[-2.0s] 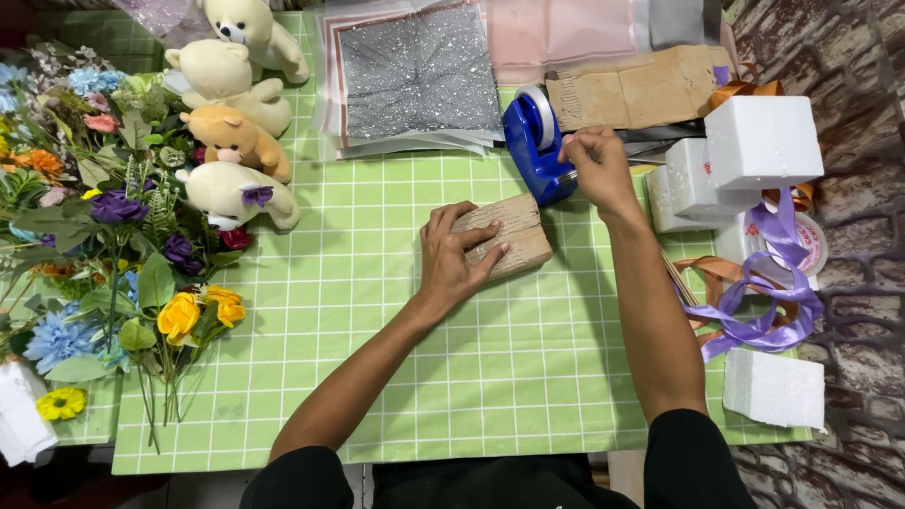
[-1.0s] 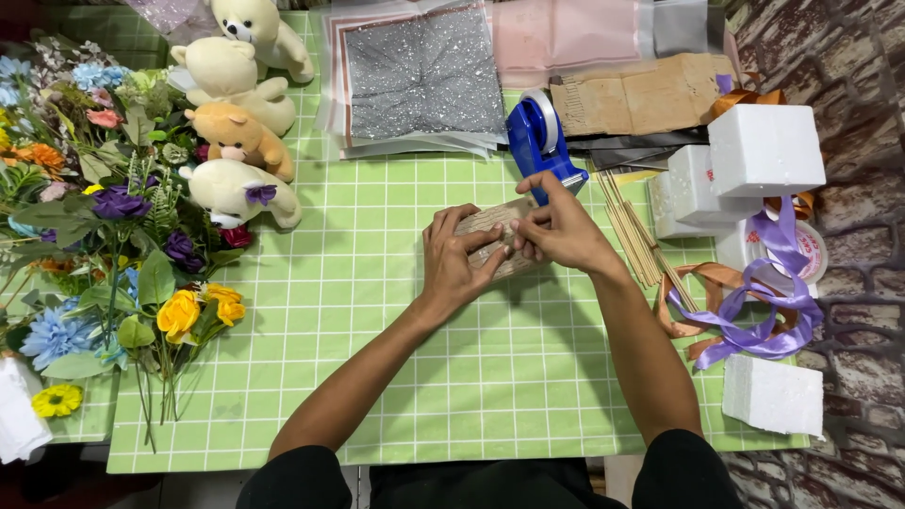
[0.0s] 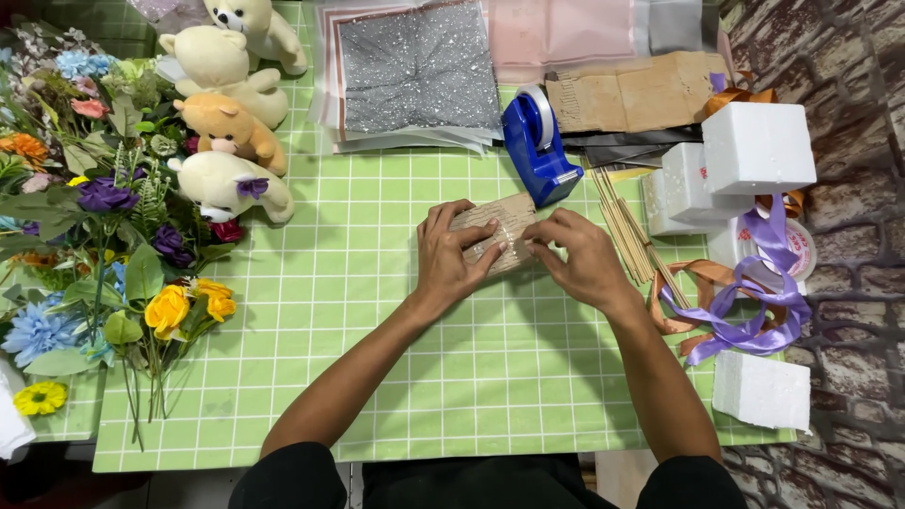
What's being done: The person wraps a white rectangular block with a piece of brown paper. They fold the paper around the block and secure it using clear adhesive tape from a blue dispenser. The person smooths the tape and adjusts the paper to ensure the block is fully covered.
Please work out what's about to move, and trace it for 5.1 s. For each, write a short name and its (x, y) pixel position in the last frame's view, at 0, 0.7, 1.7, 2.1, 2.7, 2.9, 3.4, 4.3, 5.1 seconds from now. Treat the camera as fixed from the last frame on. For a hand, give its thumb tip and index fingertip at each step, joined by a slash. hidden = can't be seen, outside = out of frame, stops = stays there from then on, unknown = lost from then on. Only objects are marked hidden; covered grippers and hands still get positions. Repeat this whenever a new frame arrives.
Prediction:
left hand: (499, 247)/(495, 232) (498, 249)/(495, 231) (498, 249)/(495, 231) (497, 247)/(492, 230) (495, 241)/(486, 229) (494, 240)/(486, 233) (490, 246)/(482, 247) (493, 245)/(485, 251) (502, 253)/(472, 235)
right hand: (532, 250)/(530, 242) (523, 224)/(497, 209) (586, 162)/(573, 151) (558, 138)/(545, 153) (592, 213)/(601, 231) (556, 224)/(548, 226) (475, 219)/(476, 194) (477, 222)/(485, 211) (493, 243)/(509, 217)

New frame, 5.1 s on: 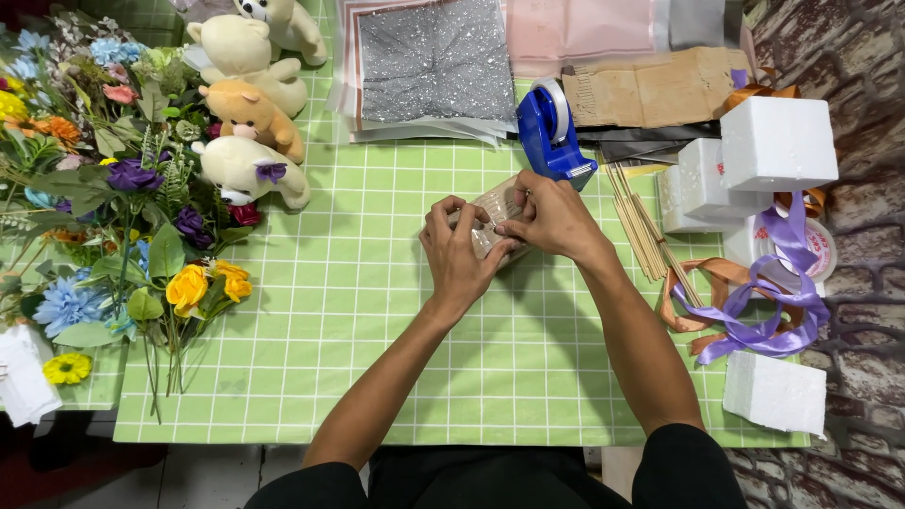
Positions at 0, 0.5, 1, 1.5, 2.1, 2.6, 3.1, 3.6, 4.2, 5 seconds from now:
white foam block wrapped in brown paper: (498, 223) (493, 223) (495, 228) (494, 227) (476, 233) (488, 244) (501, 255) (491, 245) (487, 228) (480, 220)
left hand: (512, 244)/(482, 225) (512, 243)/(485, 204) (472, 214)/(478, 200) (467, 208)/(474, 200) (415, 215)/(431, 178) (515, 273)/(457, 204) (507, 282)/(486, 229) (496, 273)/(471, 218) (466, 259)/(424, 180) (466, 248)/(435, 196)
right hand: (503, 234)/(520, 208) (517, 249)/(519, 221) (515, 249)/(521, 232) (514, 256)/(504, 248) (499, 269)/(476, 173) (470, 287)/(508, 194) (505, 280)/(511, 222) (512, 275)/(516, 195) (497, 277)/(467, 193) (478, 267)/(449, 208)

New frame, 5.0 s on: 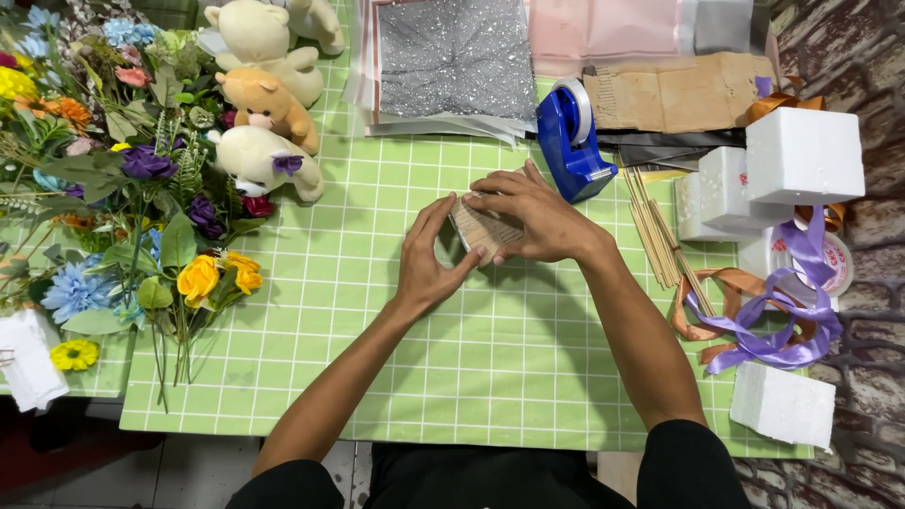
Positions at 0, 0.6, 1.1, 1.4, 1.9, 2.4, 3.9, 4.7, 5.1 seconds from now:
left hand: (484, 248)/(454, 194) (484, 247)/(463, 207) stops
right hand: (495, 268)/(467, 206) (495, 270)/(466, 207) (600, 134)/(582, 151) (601, 126)/(589, 154) (619, 217)/(618, 239) (620, 190)/(629, 214) (474, 230)/(487, 253) (503, 251)/(518, 272) (518, 255)/(517, 275)

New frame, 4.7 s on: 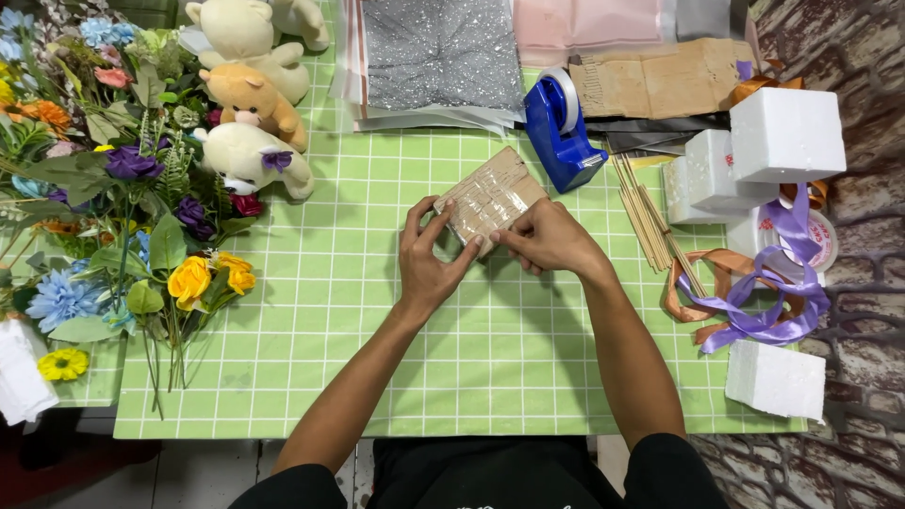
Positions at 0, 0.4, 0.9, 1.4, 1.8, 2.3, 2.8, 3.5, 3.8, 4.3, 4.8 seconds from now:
right hand: (498, 240)/(513, 260) (512, 243)/(512, 263) (509, 244)/(509, 263) (501, 236)/(502, 256) (507, 242)/(511, 263) (503, 247)/(518, 272) (466, 219)/(459, 216) (481, 220)/(477, 208) (483, 221)/(463, 169) (466, 216)/(455, 178) (470, 218)/(464, 184)

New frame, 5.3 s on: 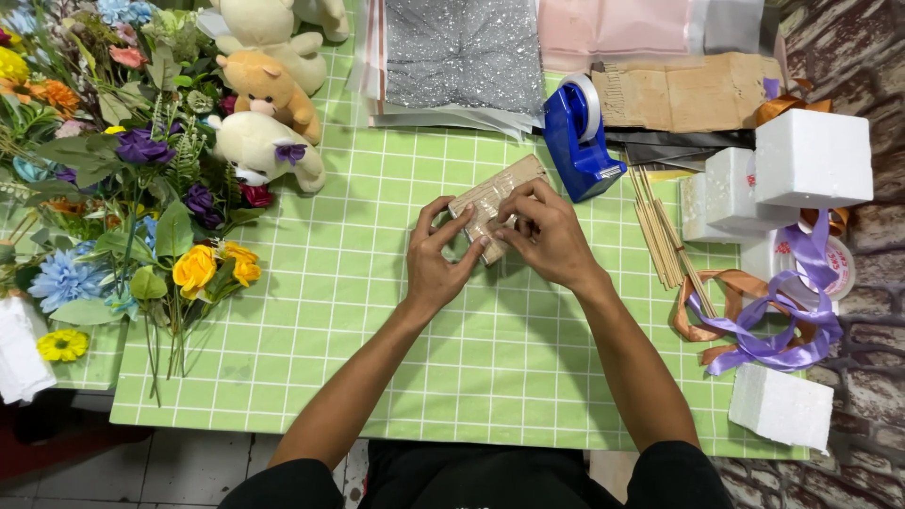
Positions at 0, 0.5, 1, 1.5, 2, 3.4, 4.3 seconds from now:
white foam block wrapped in brown paper: (506, 209) (508, 208) (506, 211) (508, 211) (508, 212) (510, 209) (506, 239)
left hand: (485, 238)/(472, 207) (488, 244)/(471, 207) (488, 244)/(471, 207) (487, 245)/(469, 200) (485, 243)/(449, 188) (489, 245)/(474, 205) (511, 256)/(470, 187)
right hand: (503, 230)/(500, 221) (507, 236)/(496, 251) (514, 236)/(500, 247) (496, 234)/(471, 223) (490, 238)/(462, 215) (501, 264)/(495, 228) (515, 201)/(512, 171)

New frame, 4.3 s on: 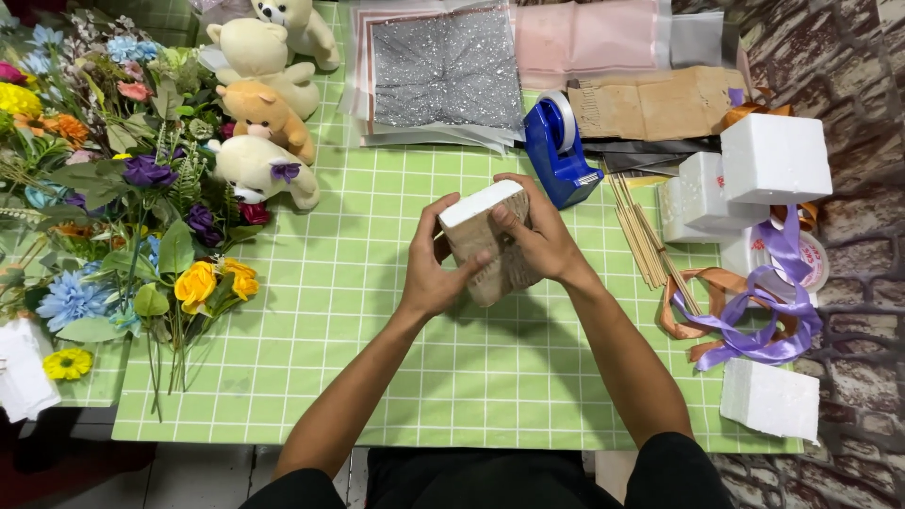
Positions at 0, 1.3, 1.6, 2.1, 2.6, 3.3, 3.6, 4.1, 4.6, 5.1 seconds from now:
white foam block wrapped in brown paper: (491, 242) (496, 258) (491, 253) (478, 231) (465, 207) (451, 224) stops
left hand: (495, 256)/(456, 195) (502, 283)/(499, 230) (498, 280)/(492, 223) (481, 220)/(463, 173) (452, 201)/(423, 190) (412, 199)/(407, 182) (404, 202)/(408, 183) (408, 201)/(409, 190) (411, 201)/(406, 190) (587, 229)/(579, 219)
right hand: (497, 206)/(495, 178) (492, 271)/(493, 221) (494, 271)/(492, 223) (485, 258)/(485, 189) (470, 275)/(508, 173) (576, 177)/(586, 159) (587, 152)/(572, 161) (590, 139)/(582, 156) (625, 193)/(621, 211) (602, 226)/(610, 244)

